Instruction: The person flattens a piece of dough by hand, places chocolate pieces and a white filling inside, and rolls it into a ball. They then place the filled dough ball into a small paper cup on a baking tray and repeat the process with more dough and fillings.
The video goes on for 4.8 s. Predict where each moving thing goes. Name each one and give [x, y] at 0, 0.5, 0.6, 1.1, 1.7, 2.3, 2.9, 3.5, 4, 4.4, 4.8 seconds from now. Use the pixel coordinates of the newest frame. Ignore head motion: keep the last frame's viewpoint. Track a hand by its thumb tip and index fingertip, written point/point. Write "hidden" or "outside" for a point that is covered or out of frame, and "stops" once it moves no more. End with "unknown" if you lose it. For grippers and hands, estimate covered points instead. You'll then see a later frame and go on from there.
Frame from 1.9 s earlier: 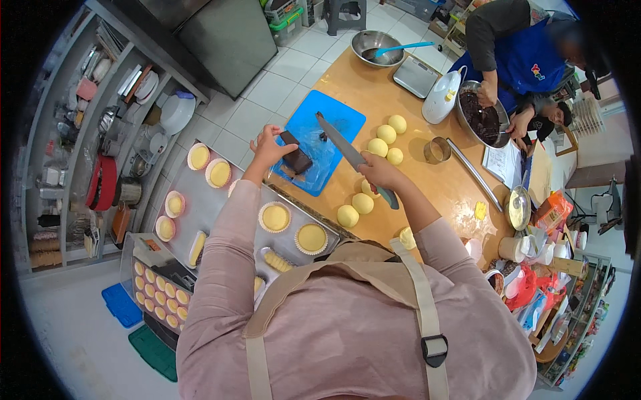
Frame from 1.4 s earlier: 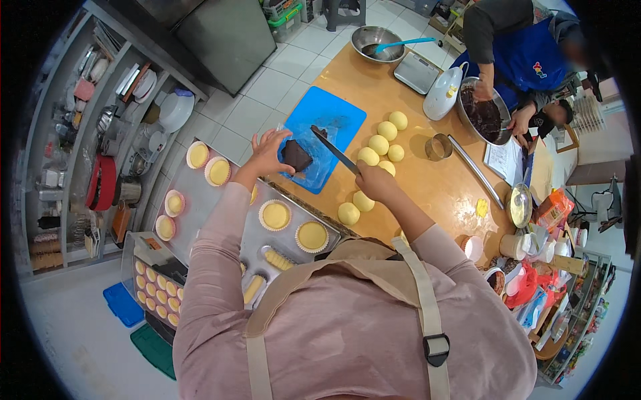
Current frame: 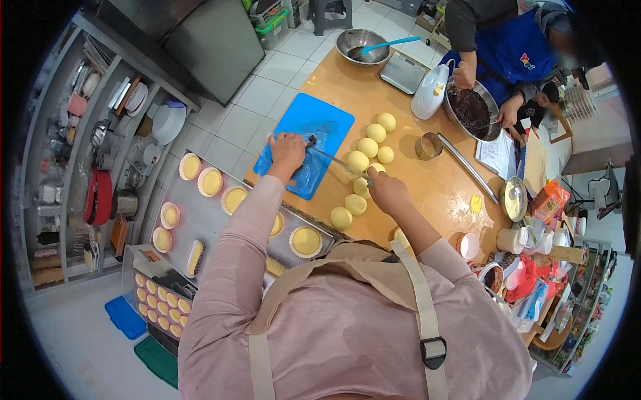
kitchen knife with pale teal handle: [353, 170] [343, 175] [343, 175] [344, 176] [341, 175] [341, 173] [339, 177] [337, 177] [342, 176] [339, 176] [337, 176]
right hand: [374, 187]/[374, 176] [356, 196]/[349, 172] [357, 194]/[349, 170] [356, 193]/[347, 170] [357, 193]/[346, 171] [355, 192]/[346, 166] [353, 197]/[344, 172] [352, 199]/[343, 172] [356, 192]/[347, 169] [356, 198]/[345, 174] [351, 200]/[343, 172]

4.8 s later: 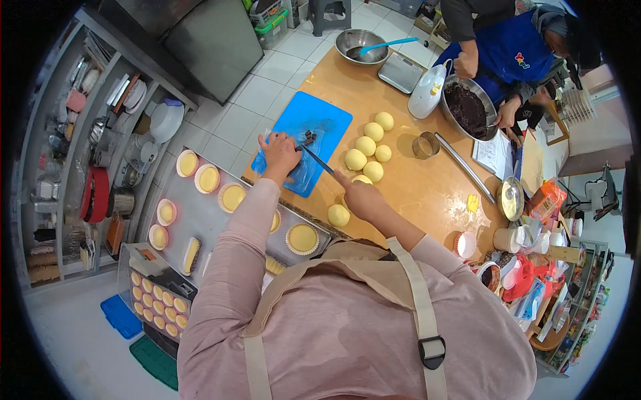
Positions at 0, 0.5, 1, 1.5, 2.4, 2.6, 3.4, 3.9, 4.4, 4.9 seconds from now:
kitchen knife with pale teal handle: [334, 174] [330, 176] [340, 183] [353, 174] [319, 116] stops
handful of chocolate pieces: [309, 136] [309, 136] [309, 136] [309, 136] [309, 136] [305, 142] [394, 171] [481, 250] [518, 271] [472, 253]
pale yellow dough piece: hidden hidden [398, 235] [398, 235] [398, 235] [398, 235] [398, 235] [402, 233] [398, 235] [426, 225]
left hand: [297, 152]/[293, 149] [296, 152]/[293, 150] [295, 153]/[293, 149] [295, 141]/[293, 131] [228, 233]/[225, 228] [231, 238]/[229, 233] [325, 197]/[324, 187] [395, 237]/[398, 214] [391, 237]/[392, 223] [411, 204]/[417, 207]
right hand: [348, 198]/[340, 170] [345, 200]/[335, 172] [347, 191]/[337, 169] [359, 183]/[352, 162] [320, 131]/[308, 125] [317, 142]/[307, 137] [395, 167]/[386, 151] [468, 247]/[468, 229] [500, 264]/[503, 248] [453, 243]/[451, 231]

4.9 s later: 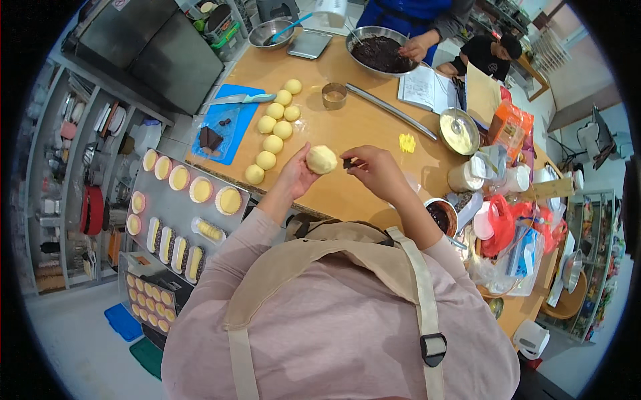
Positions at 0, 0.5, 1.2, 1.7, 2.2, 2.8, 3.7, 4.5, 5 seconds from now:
handful of chocolate pieces: [350, 163] [304, 137] [229, 158] [183, 226] [178, 209] [212, 142] [359, 165] [345, 151] [341, 163]
small chocolate piece: [227, 121] [227, 121] [227, 121] [231, 120] [221, 124] [195, 138] hidden hidden hidden
pale yellow dough piece: [322, 159] [296, 140] [219, 159] [179, 225] [174, 209] [200, 142] [366, 168] [351, 153] [343, 164]
piping bag of white filling: [483, 271] [483, 271] [483, 271] [483, 271] [483, 271] [483, 271] [483, 271] [480, 277] [497, 260]
left hand: [309, 145]/[323, 149] [289, 145]/[304, 132] [210, 171]/[227, 152] [172, 239]/[178, 220] [166, 224]/[173, 204] [199, 152]/[224, 128] [340, 163]/[368, 152] [333, 151]/[358, 139] [331, 152]/[346, 154]
right hand: [351, 170]/[345, 156] [310, 146]/[302, 125] [225, 117]/[219, 113] [238, 122]/[234, 118] [232, 117]/[227, 112] [215, 143]/[210, 136] [491, 210]/[502, 199] [472, 249]/[473, 249] [499, 258]/[500, 249]

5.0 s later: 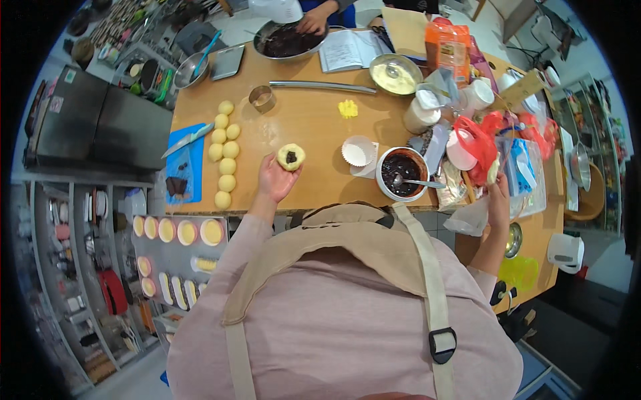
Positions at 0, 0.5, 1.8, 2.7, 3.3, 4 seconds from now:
handful of chocolate pieces: [290, 157] [289, 166] [292, 173] stops
pale yellow dough piece: [290, 157] [289, 166] stops
piping bag of white filling: [488, 185] [456, 150] [470, 142] [500, 159] [530, 188] [501, 194]
left hand: [275, 152]/[290, 147] [291, 153]/[281, 155] [421, 189]/[439, 175] [409, 208]/[420, 198] [371, 163]/[368, 123] [295, 158]/[290, 162]
right hand: [489, 182]/[488, 172] [463, 146]/[461, 125] [456, 154]/[456, 180] [503, 163]/[500, 183] [538, 179]/[527, 180] [525, 183]/[509, 172]

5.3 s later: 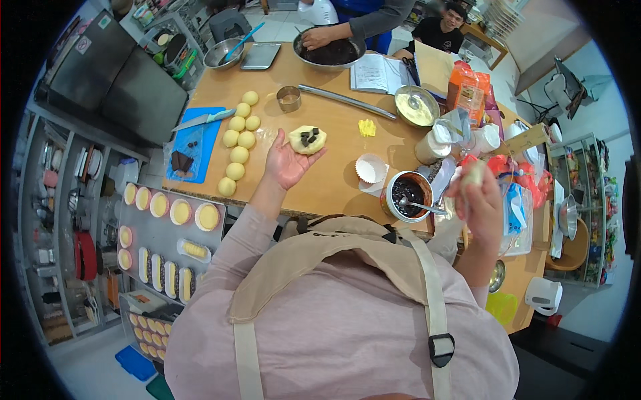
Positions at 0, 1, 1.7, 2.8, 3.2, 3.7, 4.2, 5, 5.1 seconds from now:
handful of chocolate pieces: [309, 137] [333, 135] [290, 120] [295, 128] [294, 133] [298, 139] [292, 136] [288, 133] [288, 132]
pale yellow dough piece: [307, 139] [330, 133] [285, 122] [290, 126] [292, 128] [295, 133] [291, 130] [283, 131] [284, 130]
piping bag of white filling: [468, 185] [359, 141] [352, 121] [322, 131] [315, 135] [323, 134] [329, 130] [319, 144] [319, 141]
left hand: [282, 129]/[310, 127] [304, 118]/[347, 118] [248, 102]/[299, 101] [262, 99]/[321, 108] [264, 100]/[323, 111] [265, 101]/[325, 113] [257, 99]/[320, 110] stops
right hand: [472, 180]/[464, 170] [345, 140]/[349, 122] [323, 132]/[347, 118] [314, 117]/[350, 127] [305, 125]/[340, 130] [315, 121]/[345, 124] [358, 136]/[352, 125] [321, 151]/[347, 145] [320, 150]/[345, 145]

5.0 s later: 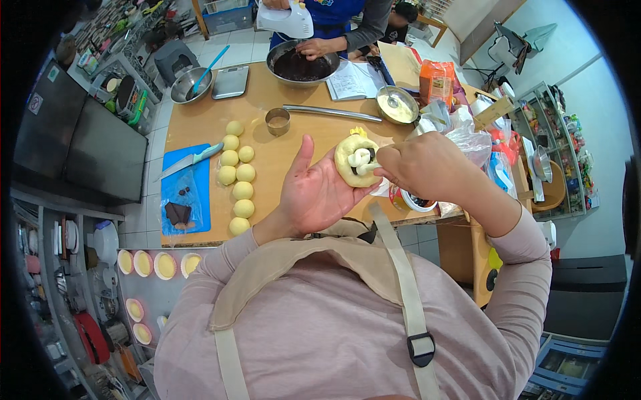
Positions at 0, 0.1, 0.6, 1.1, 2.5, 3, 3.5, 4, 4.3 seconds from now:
handful of chocolate pieces: [362, 162] [362, 162] [363, 160] [360, 159] [360, 167] [357, 171] [360, 185] hidden hidden
pale yellow dough piece: [359, 161] [359, 161] [360, 160] [359, 157] [362, 161] [361, 163] [365, 176] [388, 185] [404, 182]
piping bag of white filling: [376, 166] [376, 164] [391, 156] [388, 149] [386, 148] [380, 143] [459, 132] [485, 138] [490, 136]
left hand: [303, 131]/[368, 134] [303, 131]/[368, 134] [303, 130]/[367, 134] [301, 127]/[366, 131] [301, 129]/[372, 137] [301, 130]/[371, 137] [301, 137]/[376, 146] [323, 155]/[394, 155] [351, 162]/[404, 156]
right hand: [382, 173]/[400, 162] [382, 172]/[399, 163] [403, 163]/[395, 144] [413, 151]/[402, 142] [392, 151]/[388, 144] [387, 147]/[384, 140] [380, 162]/[383, 153] [410, 165]/[415, 150] [493, 141]/[491, 130]

